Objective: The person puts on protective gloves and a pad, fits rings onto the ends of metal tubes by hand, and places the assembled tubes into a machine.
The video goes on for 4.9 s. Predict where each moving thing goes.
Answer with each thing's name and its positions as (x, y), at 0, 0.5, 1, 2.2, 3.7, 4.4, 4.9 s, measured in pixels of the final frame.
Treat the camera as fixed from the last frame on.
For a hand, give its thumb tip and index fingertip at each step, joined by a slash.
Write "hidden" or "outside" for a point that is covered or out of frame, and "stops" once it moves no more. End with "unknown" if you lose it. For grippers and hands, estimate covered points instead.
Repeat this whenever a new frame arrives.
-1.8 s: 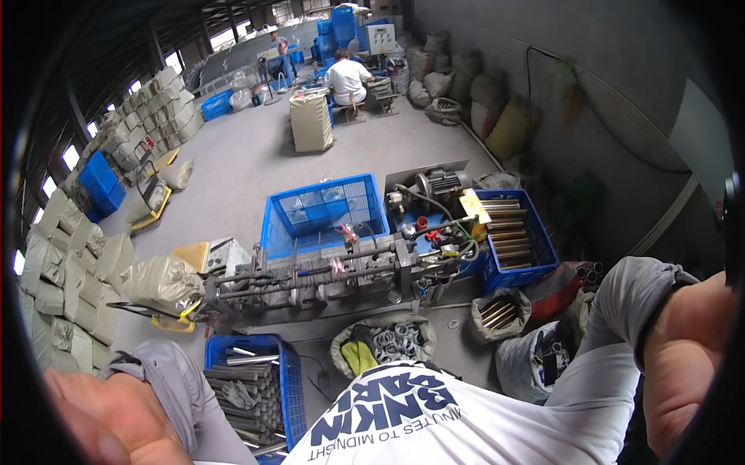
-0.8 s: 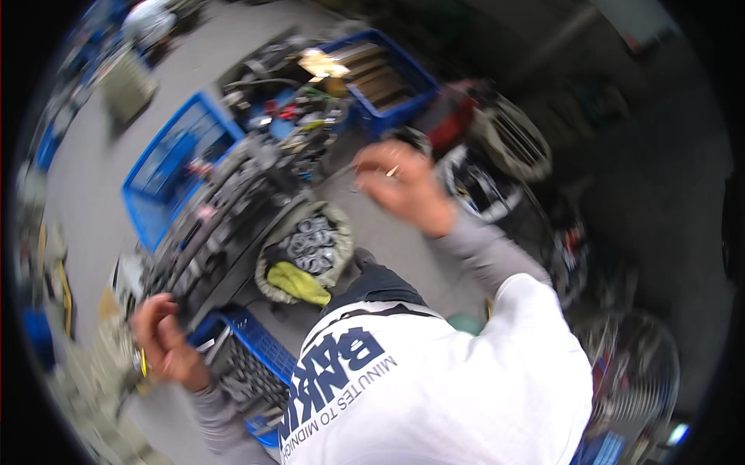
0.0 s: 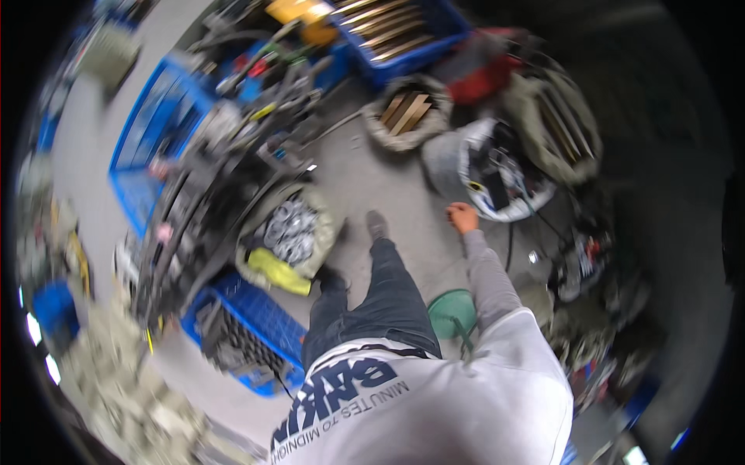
small wooden stool: hidden (310, 347) (278, 352) (270, 317) hidden hidden hidden
left hand: (307, 374)/(304, 361) (353, 384)/(355, 383) (297, 359)/(290, 355) (229, 298)/(230, 299) (218, 336)/(218, 338) (250, 307)/(245, 299) (241, 298)/(242, 301)
right hand: (454, 210)/(455, 207) (395, 219)/(391, 220) (384, 322)/(391, 309) (281, 294)/(276, 289) (248, 329)/(243, 321) (251, 304)/(247, 299) (257, 302)/(249, 302)

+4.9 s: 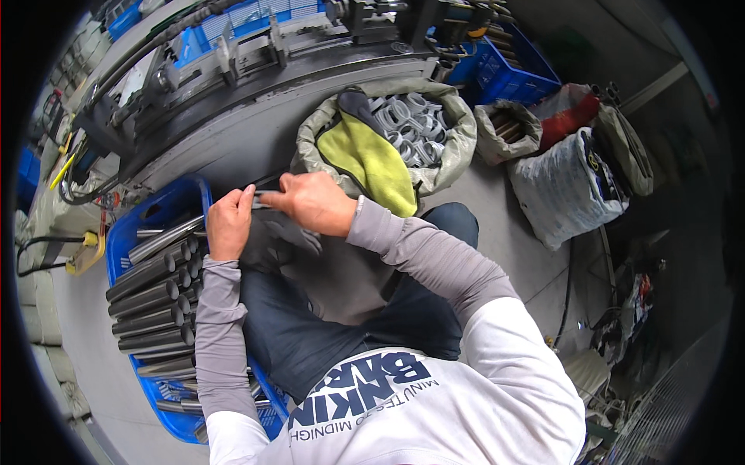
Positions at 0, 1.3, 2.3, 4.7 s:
left hand: (254, 189)/(245, 207) (335, 210)/(326, 216) (273, 175)/(286, 171) (318, 181)/(319, 157)
right hand: (284, 206)/(270, 197) (285, 143)/(271, 123) (294, 177)/(287, 193) (281, 252)/(292, 241)

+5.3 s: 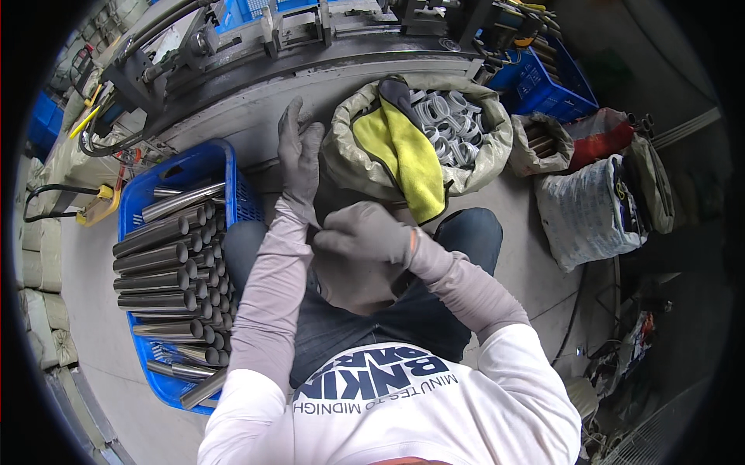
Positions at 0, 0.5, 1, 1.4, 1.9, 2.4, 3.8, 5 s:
yellow and gray cloth pad: (403, 149) (397, 145) (376, 96) (281, 117) (244, 118) (219, 142) (275, 274) (282, 291)
left hand: (317, 125)/(306, 104) (395, 225)/(388, 217) (383, 111)/(352, 76) (257, 34)/(282, 10) (167, 80)/(181, 43) (176, 103)/(214, 77) (250, 369)/(257, 346) (232, 388)/(224, 370)
right hand: (326, 248)/(332, 239) (430, 198)/(421, 186) (392, 50)/(382, 30) (321, 15)/outside (308, 84)/(303, 77) (243, 136)/(216, 99) (351, 332)/(335, 324) (371, 215)/(364, 205)

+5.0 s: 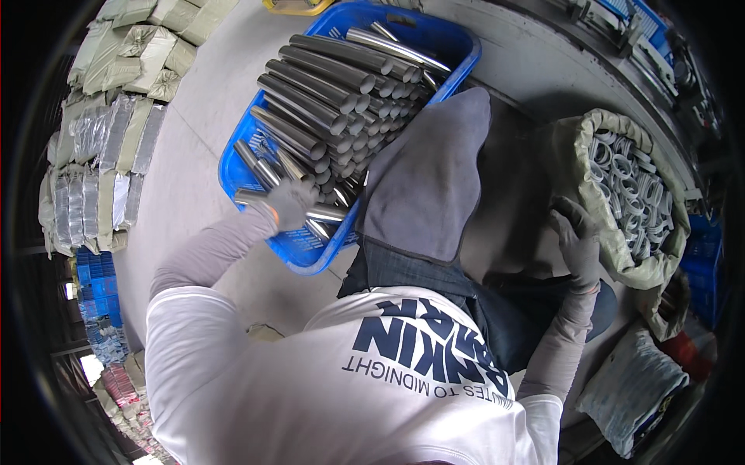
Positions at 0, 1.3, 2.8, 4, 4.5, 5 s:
steel tube: (291, 206) (550, 89) (552, 129) (509, 116) (522, 132) (516, 21)
white plastic ring: hidden (630, 170) (587, 172) (555, 172) (549, 181) (548, 155)
left hand: (300, 215)/(310, 195) (486, 143)/(511, 109) (483, 155)/(512, 123) (492, 171)/(515, 132) (501, 182)/(524, 146) (469, 24)/(481, 6)
right hand: (557, 214)/(559, 200) (636, 185)/(630, 165) (612, 180)/(588, 163) (569, 158)/(554, 145) (567, 167)/(556, 158) (615, 189)/(636, 179)

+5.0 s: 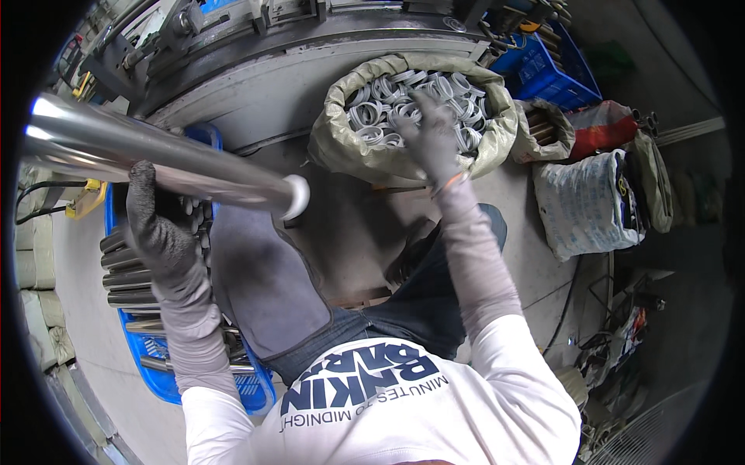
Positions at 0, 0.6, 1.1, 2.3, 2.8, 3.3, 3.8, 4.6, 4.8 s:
steel tube: (163, 163) (273, 219) (278, 221) (282, 214) (282, 188) (282, 187) (302, 175) outside outside
white plastic ring: (296, 196) (195, 285) (192, 283) (190, 262) (194, 243) (200, 222) (207, 199) (194, 18) hidden
white plastic ring: hidden (413, 128) (374, 156) (377, 168) (349, 168) (336, 171) (392, 152) outside outside
left hand: (156, 183)/(157, 149) (279, 239)/(267, 196) (280, 242)/(270, 199) (276, 242)/(267, 196) (247, 227)/(254, 173) (245, 226)/(254, 174) (276, 206)/(281, 153) outside (280, 4)/outside
right hand: (390, 135)/(399, 107) (418, 132)/(408, 119) (377, 157)/(363, 132) (371, 160)/(364, 142) (415, 154)/(364, 122) (404, 162)/(363, 131) (376, 148)/(381, 120) (443, 131)/(444, 115) (452, 130)/(450, 118)

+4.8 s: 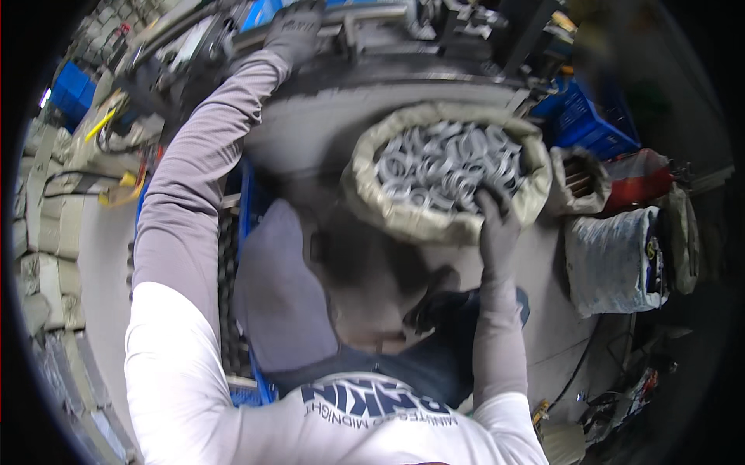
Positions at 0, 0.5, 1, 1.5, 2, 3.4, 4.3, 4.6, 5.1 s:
steel tube: (317, 20) hidden hidden hidden hidden hidden hidden hidden (345, 8)
small wooden stool: (375, 342) (375, 342) (367, 338) (354, 338) hidden (365, 343) (373, 335) (373, 335) hidden
left hand: (315, 37)/(320, 6) (273, 246)/(265, 216) (319, 206)/(316, 194) (315, 202)/(311, 188) (260, 252)/(256, 227) (259, 249)/(254, 220) (267, 234)/(263, 209) (239, 252)/(234, 232) (164, 303)/(162, 280)
right hand: (482, 194)/(483, 180) (374, 276)/(374, 271) (376, 372)/(367, 372) (369, 357)/(365, 351) (397, 262)/(396, 252) (384, 357)/(386, 356) (342, 280)/(347, 277) (432, 164)/(424, 137) (464, 166)/(472, 161)

